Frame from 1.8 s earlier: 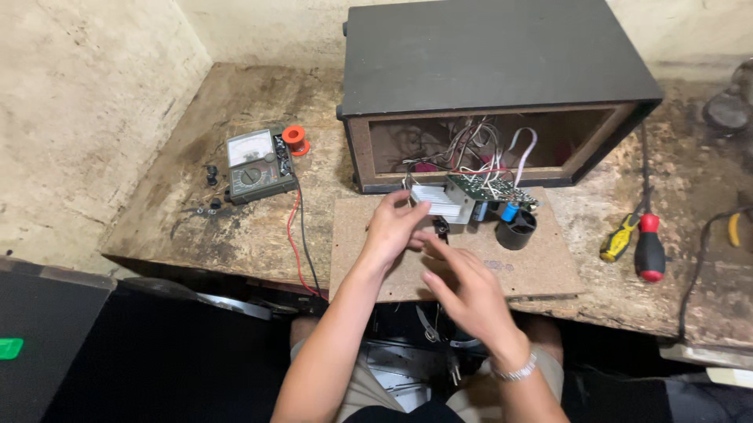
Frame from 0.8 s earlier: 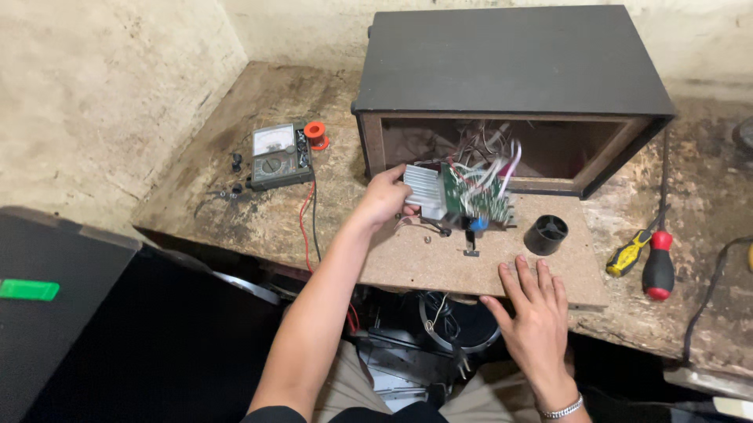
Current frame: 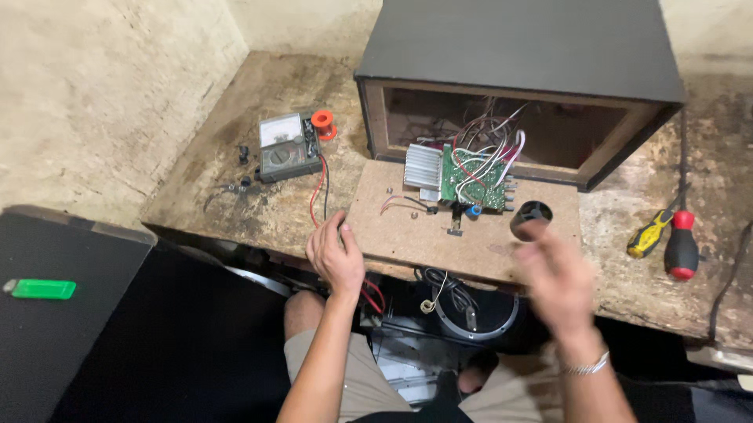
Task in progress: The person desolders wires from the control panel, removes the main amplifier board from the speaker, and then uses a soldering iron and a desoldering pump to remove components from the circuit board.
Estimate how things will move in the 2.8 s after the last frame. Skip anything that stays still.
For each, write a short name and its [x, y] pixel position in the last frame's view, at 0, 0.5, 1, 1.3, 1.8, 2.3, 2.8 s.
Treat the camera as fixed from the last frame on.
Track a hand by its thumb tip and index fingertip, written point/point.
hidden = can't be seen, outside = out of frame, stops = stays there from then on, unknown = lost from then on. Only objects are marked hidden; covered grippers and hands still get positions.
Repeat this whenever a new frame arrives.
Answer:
green amplifier circuit board with heatsink: [461, 179] [461, 179] [461, 179] [461, 179] [453, 195] [454, 207] [463, 198]
black speaker cabinet: [515, 78] [526, 74] [514, 90] [514, 86] [513, 100] stops
particleboard back panel with port tube: [466, 229] [450, 219] [450, 219] [450, 219] [448, 253] [451, 260] [453, 264]
left hand: [344, 224]/[343, 213] [384, 159]/[356, 140] [362, 155]/[351, 173] [364, 163]/[350, 168] [460, 225]/[433, 192] [461, 236]/[442, 199] [462, 228]/[446, 194]
right hand: [527, 247]/[527, 230] [582, 152]/[595, 159] [586, 182]/[599, 200] [595, 207]/[635, 186] [524, 294]/[538, 260] [515, 286]/[539, 246] [519, 222]/[527, 182]

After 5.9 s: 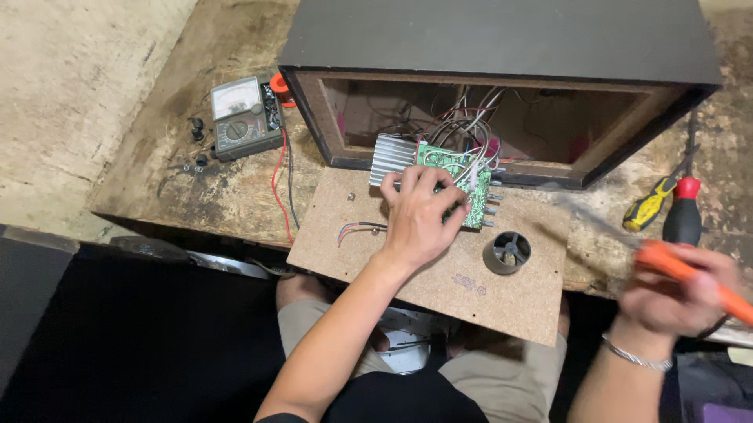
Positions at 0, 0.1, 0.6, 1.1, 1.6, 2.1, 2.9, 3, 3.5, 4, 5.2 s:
green amplifier circuit board with heatsink: [438, 176] [430, 171] [418, 171] [418, 170] [419, 171] [419, 170] [418, 171] stops
orange soldering iron: [659, 258] [615, 242] [583, 201] [574, 200] [569, 198] [569, 199] [569, 201] [566, 202] [573, 203] [567, 204] outside
white ribbon wire: [478, 162] [478, 162] [431, 166] [441, 165] [444, 163] [445, 161] [445, 160] [446, 160] [442, 160] [437, 161] [534, 182]
left hand: [467, 203]/[460, 201] [459, 196]/[452, 195] [442, 193]/[435, 195] [441, 200]/[440, 200] [441, 199]/[441, 199] [443, 195]/[443, 196] [442, 195]/[444, 200] [442, 195]/[444, 200] [444, 197]/[441, 200] [443, 198]/[435, 200] [464, 278]/[455, 277]
right hand: [713, 282]/[688, 258] [647, 253]/[627, 235] [614, 195]/[595, 194] [603, 192]/[583, 192] [596, 189]/[575, 192] [597, 189]/[576, 191] [599, 192]/[578, 193] [595, 192]/[575, 193] [604, 193]/[581, 194] [598, 195]/[577, 195] outside

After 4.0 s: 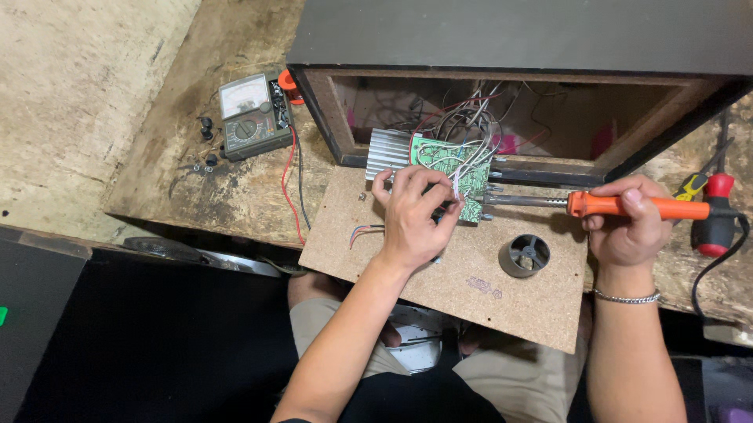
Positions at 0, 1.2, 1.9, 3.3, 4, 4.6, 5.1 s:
orange soldering iron: [592, 204] outside hidden hidden hidden hidden hidden
white ribbon wire: [460, 172] [514, 220] [508, 228] [517, 255] [510, 256] [497, 224] [590, 197]
left hand: [459, 200]/[451, 202] [483, 286]/[474, 285] [517, 308]/[509, 306] [514, 333]/[509, 332] [506, 330]/[507, 330] [494, 325]/[484, 287] [443, 223]/[436, 194]
right hand: [627, 196]/[603, 195] outside [614, 316]/[595, 284] [553, 323]/[541, 298] [532, 312]/[526, 320] [554, 295]/[552, 297] [645, 248]/[659, 229]

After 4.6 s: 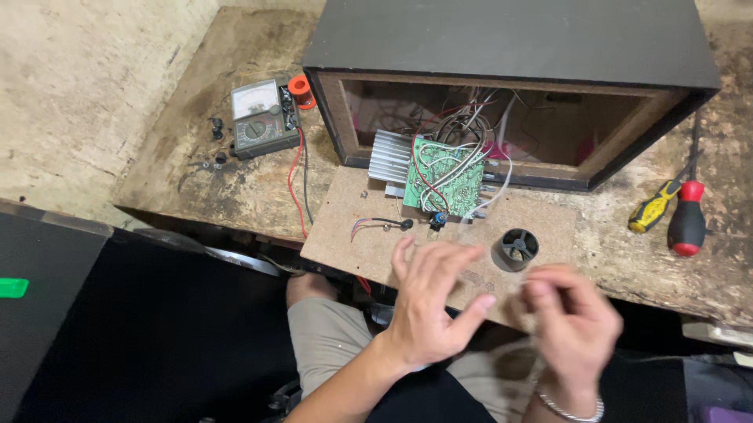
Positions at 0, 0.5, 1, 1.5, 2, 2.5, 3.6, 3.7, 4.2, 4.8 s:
white ribbon wire: [492, 200] [574, 184] [526, 165] stops
black multimeter probe with lead: [306, 196] [306, 196] [306, 196] [306, 196] [306, 196] [306, 196] [306, 196] [306, 196] [304, 227] [301, 264]
left hand: [489, 295]/[480, 262] [443, 208]/[437, 184] [409, 199]/[406, 176] [398, 210]/[395, 173] [402, 213]/[399, 170] [400, 213]/[400, 169] [395, 215]/[401, 173] [396, 215]/[400, 173] [337, 209]/[329, 182] [308, 280]/[323, 287]
right hand: [543, 277]/[541, 278] [624, 237]/[635, 219] [484, 196]/[483, 160] [494, 189]/[499, 173] [485, 188]/[484, 177] [485, 187]/[483, 179] [493, 162]/[486, 161] [494, 161]/[487, 159] [515, 193]/[509, 177] [373, 340]/[370, 319]

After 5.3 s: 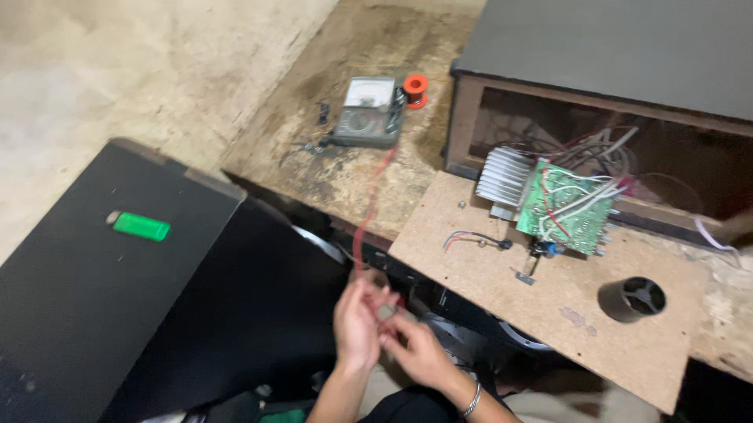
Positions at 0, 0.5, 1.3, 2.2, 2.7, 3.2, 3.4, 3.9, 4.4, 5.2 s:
gray analog multimeter: [369, 112] [370, 124] [392, 157] stops
red multimeter probe with lead: [382, 303] [463, 335] [616, 381] [452, 208] [504, 229] [510, 231] stops
black multimeter probe with lead: [396, 256] [415, 250] [415, 250] [570, 237] [592, 230] [589, 230] [587, 230] [588, 230] [594, 224] [590, 232]
left hand: [365, 282]/[372, 290] [466, 312]/[467, 315] [448, 334]/[460, 298] [485, 200]/[509, 185] [536, 223]/[535, 214] stops
right hand: [380, 340]/[390, 335] [448, 380]/[449, 379] [552, 419]/outside [540, 222]/[525, 221] [562, 221]/[563, 208] [564, 222]/[564, 215] [565, 224]/[562, 213] [566, 226]/[564, 212] [571, 219]/[568, 207] [566, 227]/[563, 213]

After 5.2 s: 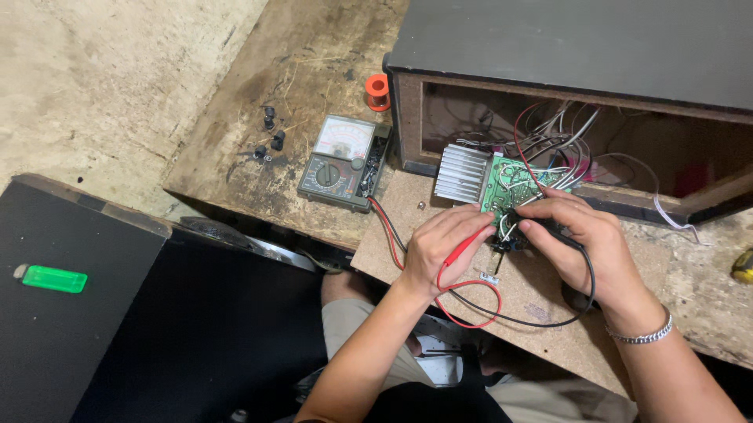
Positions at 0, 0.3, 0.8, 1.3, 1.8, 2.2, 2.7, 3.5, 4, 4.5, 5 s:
right hand: [525, 229]/[522, 213] [524, 232]/[521, 217] [526, 232]/[521, 220] [531, 226]/[527, 214] [527, 230]/[523, 217] [529, 228]/[524, 216] [527, 231]/[522, 223] [529, 230]/[522, 216] [528, 232]/[523, 225] [533, 233]/[530, 229] [534, 231]/[531, 223]

